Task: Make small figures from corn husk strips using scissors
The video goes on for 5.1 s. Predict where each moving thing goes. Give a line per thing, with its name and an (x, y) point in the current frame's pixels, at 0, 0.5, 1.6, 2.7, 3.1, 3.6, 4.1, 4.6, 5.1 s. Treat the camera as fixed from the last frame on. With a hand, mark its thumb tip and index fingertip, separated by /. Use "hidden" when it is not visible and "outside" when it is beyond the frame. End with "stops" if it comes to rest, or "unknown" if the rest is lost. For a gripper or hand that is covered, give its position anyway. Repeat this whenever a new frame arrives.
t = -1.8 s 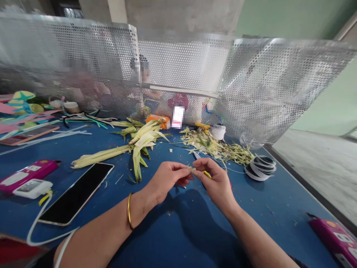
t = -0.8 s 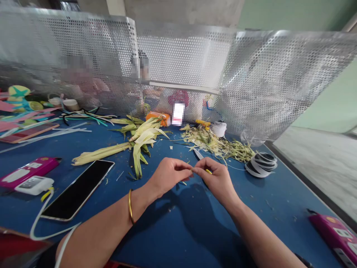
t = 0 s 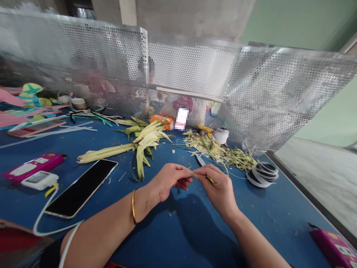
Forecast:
small corn husk figure: (192, 173) (181, 179) (188, 174) (190, 175) (191, 176) (192, 177) (189, 174) (195, 179) (194, 182)
left hand: (197, 172)/(193, 178) (180, 166)/(182, 165) (190, 168)/(188, 173) (194, 171)/(195, 171) (193, 174)/(194, 172) (198, 175)/(196, 175) (193, 168)/(194, 172) (196, 175)/(199, 178) (198, 178)/(197, 179)
right hand: (196, 173)/(192, 176) (206, 164)/(205, 169) (196, 173)/(195, 179) (198, 173)/(197, 176) (196, 174)/(194, 176) (197, 173)/(196, 177) (197, 175)/(193, 173) (197, 175)/(196, 178) (197, 172)/(199, 176)

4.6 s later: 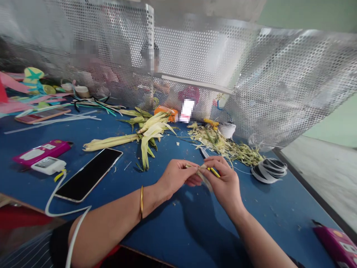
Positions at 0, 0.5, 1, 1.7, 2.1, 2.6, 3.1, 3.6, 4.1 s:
left hand: (201, 168)/(204, 171) (203, 171)/(203, 172) (208, 171)/(199, 168) (201, 164)/(199, 171) (201, 164)/(202, 172) (201, 166)/(204, 171) (198, 161)/(201, 163) (199, 167)/(205, 165) (200, 165)/(204, 166)

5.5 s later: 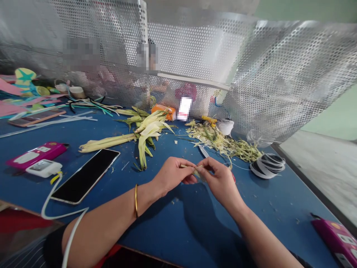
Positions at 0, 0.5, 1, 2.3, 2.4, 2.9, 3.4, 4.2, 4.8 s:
small corn husk figure: (195, 172) (193, 171) (192, 169) (187, 172) (187, 172) (190, 177) (192, 176) (187, 177) (192, 171)
left hand: (196, 169)/(200, 171) (196, 165)/(196, 168) (202, 164)/(197, 167) (193, 164)/(192, 165) (194, 165)/(191, 167) (202, 171)/(194, 173) (202, 162)/(198, 172) (198, 173)/(195, 174) (198, 173)/(196, 174)
right hand: (199, 166)/(199, 171) (198, 164)/(201, 170) (199, 163)/(201, 169) (199, 166)/(192, 163) (200, 166)/(192, 166) (200, 172)/(198, 179) (200, 172)/(201, 179) (199, 169)/(196, 170) (199, 170)/(200, 176)

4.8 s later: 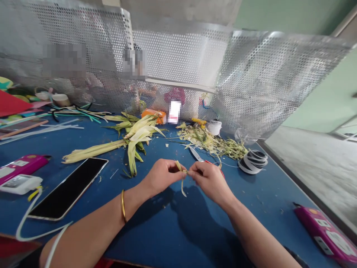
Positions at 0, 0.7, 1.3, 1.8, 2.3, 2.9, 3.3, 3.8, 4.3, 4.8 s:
small corn husk figure: (182, 173) (182, 173) (174, 172) (177, 173) stops
scissors with red and yellow handles: (201, 161) (201, 161) (193, 173) (255, 205) (256, 201) (256, 197) (238, 201) stops
black thread spool with white coils: (253, 162) (253, 162) (253, 162) (253, 162) (253, 162) (253, 162) (253, 162) (254, 158) (242, 162) (237, 159)
left hand: (187, 175)/(186, 176) (185, 173)/(185, 176) (184, 168)/(182, 170) (186, 169)/(184, 171) (187, 172)/(186, 172) stops
right hand: (189, 172)/(190, 178) (193, 168)/(194, 175) (211, 188)/(202, 168) (251, 212)/(244, 197) unknown

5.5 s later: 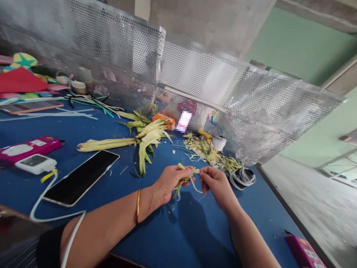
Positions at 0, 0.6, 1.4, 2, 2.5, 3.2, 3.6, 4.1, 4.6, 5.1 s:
small corn husk figure: (186, 176) (186, 181) (189, 183) (188, 183) (185, 176) (196, 185) (192, 178) (193, 182) (195, 180) (192, 177)
left hand: (196, 172)/(195, 171) (198, 177)/(194, 179) (202, 179)/(198, 182) (198, 179)/(195, 180) (194, 172)/(191, 173) (204, 187)/(200, 186) (193, 175)/(194, 176) (196, 183)/(194, 184) (196, 178)/(197, 179) (192, 177)/(193, 178)
right hand: (197, 172)/(201, 179) (198, 177)/(194, 176) (199, 176)/(198, 180) (197, 176)/(196, 179) (198, 182)/(195, 188) (196, 178)/(198, 184) (192, 180)/(195, 191) (201, 179)/(196, 184) (194, 180)/(196, 188) (199, 182)/(197, 189)

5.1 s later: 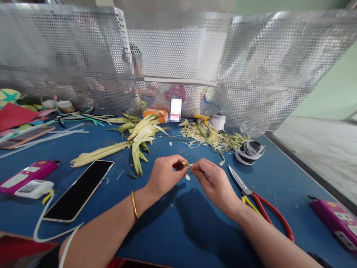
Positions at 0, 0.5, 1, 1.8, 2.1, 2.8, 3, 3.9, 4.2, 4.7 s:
small corn husk figure: (186, 167) (193, 175) (186, 165) (187, 165) (189, 169) (189, 181) (191, 187) (184, 189) stops
left hand: (187, 167)/(189, 167) (196, 175)/(195, 176) (185, 166)/(188, 166) (184, 165)/(188, 167) (185, 168)/(188, 171) (188, 189)/(188, 190) (191, 188)/(189, 187) (182, 180)/(181, 184) (181, 175)/(181, 180) (187, 172)/(185, 178)
right hand: (194, 169)/(193, 178) (194, 168)/(196, 173) (193, 169)/(193, 176) (191, 169)/(192, 176) (194, 167)/(195, 175) (192, 176)/(189, 178) (192, 177)/(188, 181) (191, 181)/(184, 184) (189, 181)/(184, 184) (189, 180)/(190, 186)

